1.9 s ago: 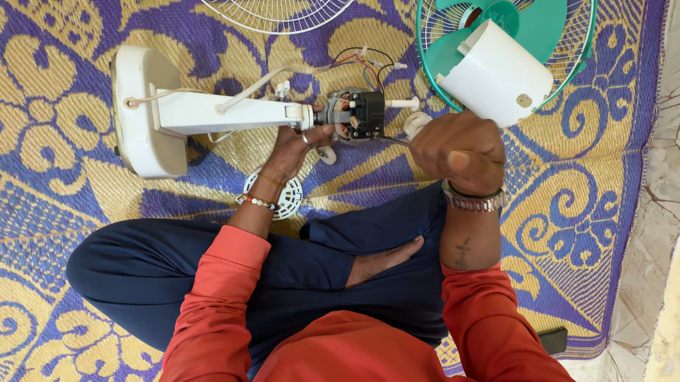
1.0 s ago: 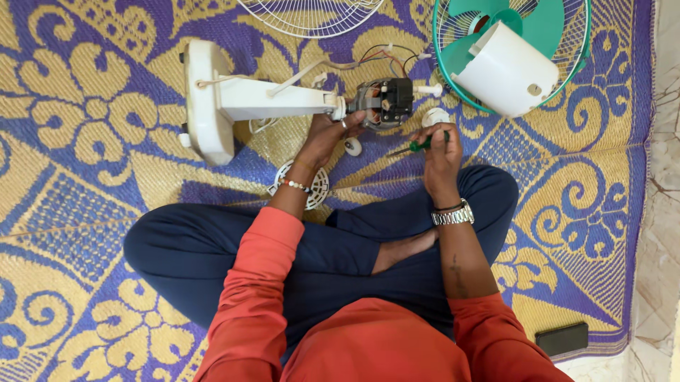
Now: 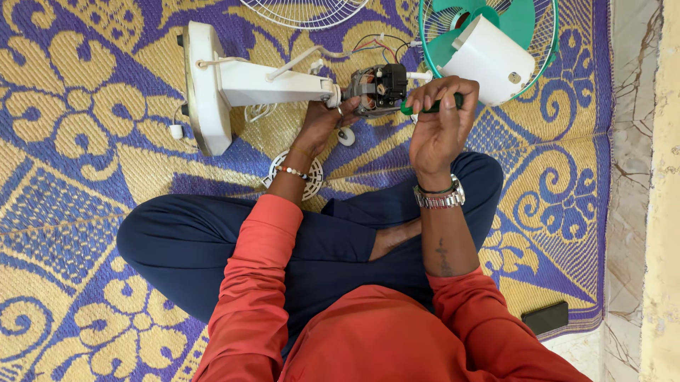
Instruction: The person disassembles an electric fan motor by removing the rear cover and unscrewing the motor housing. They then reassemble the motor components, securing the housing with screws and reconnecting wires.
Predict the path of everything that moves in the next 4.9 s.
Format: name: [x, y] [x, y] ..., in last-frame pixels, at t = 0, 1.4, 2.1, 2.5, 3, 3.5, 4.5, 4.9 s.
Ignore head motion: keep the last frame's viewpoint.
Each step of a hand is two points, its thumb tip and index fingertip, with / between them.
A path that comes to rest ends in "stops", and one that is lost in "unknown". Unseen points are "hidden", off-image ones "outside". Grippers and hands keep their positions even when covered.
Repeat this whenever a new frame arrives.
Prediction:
white fan stand with exposed motor: [275, 86] [271, 86] [271, 85] [270, 93] [266, 85] [262, 82] [276, 60] [276, 62]
green-handled screwdriver: [414, 107] [389, 108] [394, 102] [388, 103] [392, 105] [384, 111] [407, 148] [436, 161]
left hand: [356, 101]/[346, 93] [355, 101]/[344, 92] [354, 99]/[344, 94] [352, 99]/[344, 92] [332, 86]/[343, 88] [334, 89]/[341, 90] [341, 94]/[348, 107] [337, 94]/[344, 104]
right hand: [448, 95]/[445, 95] [426, 65]/[425, 110] [450, 59]/[425, 94] [429, 57]/[419, 101] [437, 60]/[425, 100] [415, 76]/[409, 113] [471, 139]/[454, 168] [401, 156]/[425, 147]

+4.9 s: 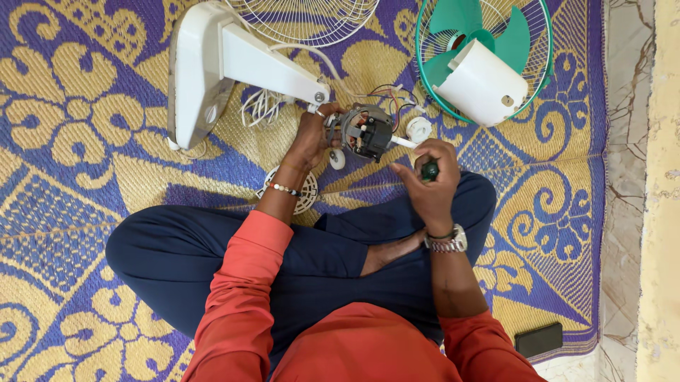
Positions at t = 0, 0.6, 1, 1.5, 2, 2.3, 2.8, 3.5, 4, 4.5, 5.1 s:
white fan stand with exposed motor: [274, 71] [262, 73] [266, 70] [278, 62] [279, 65] [276, 67] [273, 90] [273, 105] [274, 109] stops
green-handled screwdriver: [429, 170] [401, 141] [394, 138] [386, 134] [396, 126] [402, 121] [413, 113] [402, 117] stops
left hand: [333, 103]/[341, 113] [327, 98]/[339, 105] [331, 100]/[340, 107] [323, 99]/[334, 102] [271, 69]/[283, 82] [277, 71]/[280, 78] [290, 100]/[278, 83] [333, 114]/[324, 95] [350, 118]/[346, 103] [349, 120]/[349, 107] [347, 117]/[349, 116]
right hand: [395, 164]/[418, 155] [373, 153]/[397, 105] [354, 140]/[366, 100] [352, 147]/[372, 105] [355, 144]/[379, 97] [354, 149]/[373, 105] [378, 129]/[387, 84] [371, 135]/[378, 94] [373, 136]/[378, 91] [376, 139]/[379, 106] [372, 140]/[379, 102]

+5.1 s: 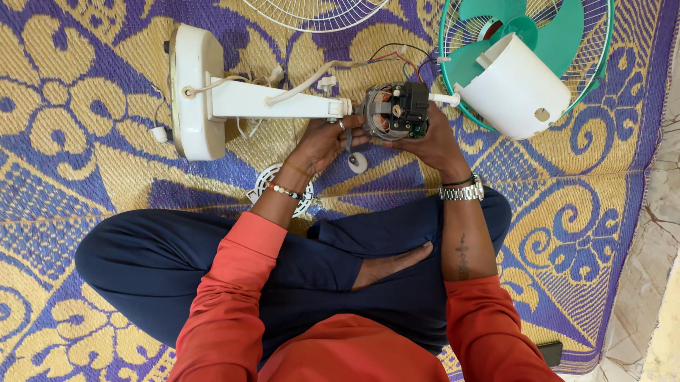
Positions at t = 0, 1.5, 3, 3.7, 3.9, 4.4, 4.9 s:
white fan stand with exposed motor: [272, 103] [267, 108] [264, 115] stops
green-handled screwdriver: [421, 129] [417, 131] [500, 26] [483, 25] [473, 30] [424, 44] [480, 30]
left hand: [359, 118]/[363, 113] [368, 121]/[363, 98] [363, 118]/[362, 105] stops
right hand: [385, 147]/[399, 102] [388, 142]/[403, 106] [508, 30]/[482, 40] [498, 27]/[460, 44] [496, 14]/[452, 50] [498, 22]/[477, 73] [500, 17]/[470, 42]

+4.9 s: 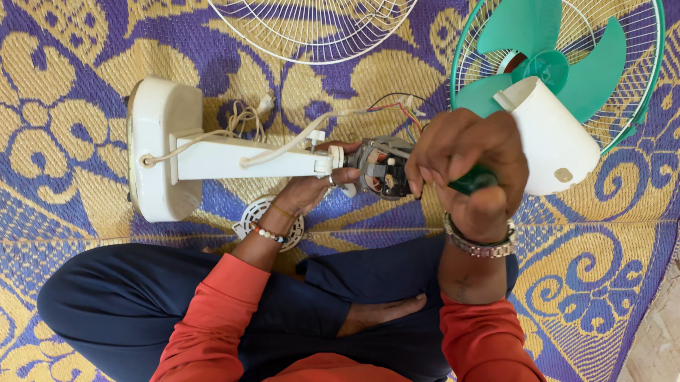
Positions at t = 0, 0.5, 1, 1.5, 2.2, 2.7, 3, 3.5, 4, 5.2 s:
green-handled screwdriver: [465, 180] [433, 176] [421, 161] [408, 183] [428, 178] [433, 174] [427, 180] [418, 169] [408, 180] [424, 176]
right hand: [487, 190]/[457, 176] [423, 236]/[470, 167] [487, 220]/[439, 174] [496, 262]/[452, 252] [590, 242]/[485, 231] [457, 217]/[502, 150] [512, 237]/[502, 173] [402, 200]/[447, 132] [411, 202]/[434, 172] [438, 209]/[464, 186]

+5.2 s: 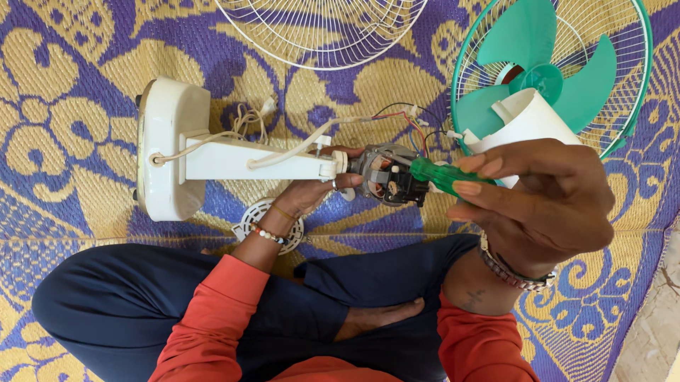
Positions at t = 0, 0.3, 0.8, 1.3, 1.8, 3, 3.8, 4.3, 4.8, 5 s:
white fan stand with exposed motor: [253, 162] [254, 162] [253, 162] [252, 163] [252, 163] [248, 162] [246, 160] [244, 160] [241, 163] [237, 160]
green-handled screwdriver: [431, 173] [435, 171] [434, 167] [435, 175] [433, 175] [426, 179] [434, 168] [432, 168] [508, 190] [576, 192]
right hand: [444, 205]/[470, 183] [451, 212]/[476, 182] [453, 197]/[479, 175] [456, 214]/[471, 183] [449, 210]/[472, 196] [445, 195]/[454, 180] [434, 206]/[465, 164] [441, 196]/[451, 176] [521, 227]/[574, 164] [590, 211]/[665, 190]

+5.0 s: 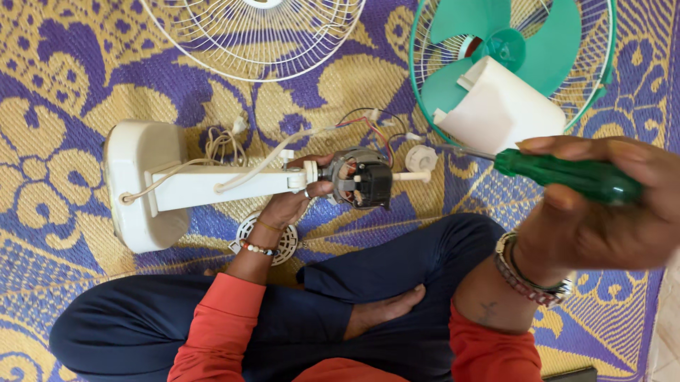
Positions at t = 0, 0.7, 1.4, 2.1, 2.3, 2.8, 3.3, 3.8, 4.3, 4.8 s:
green-handled screwdriver: [526, 167] [461, 170] [486, 147] [475, 178] [470, 176] [468, 177] [464, 180] [448, 198] [455, 206] [459, 201]
right hand: [541, 184]/[615, 149] [477, 193]/[513, 172] [532, 135]/[539, 127] [466, 193]/[532, 171] [459, 189]/[527, 170] [470, 193]/[528, 169] [460, 202]/[517, 177] [432, 224]/[492, 201] [449, 236]/[496, 215] [458, 226]/[519, 205]

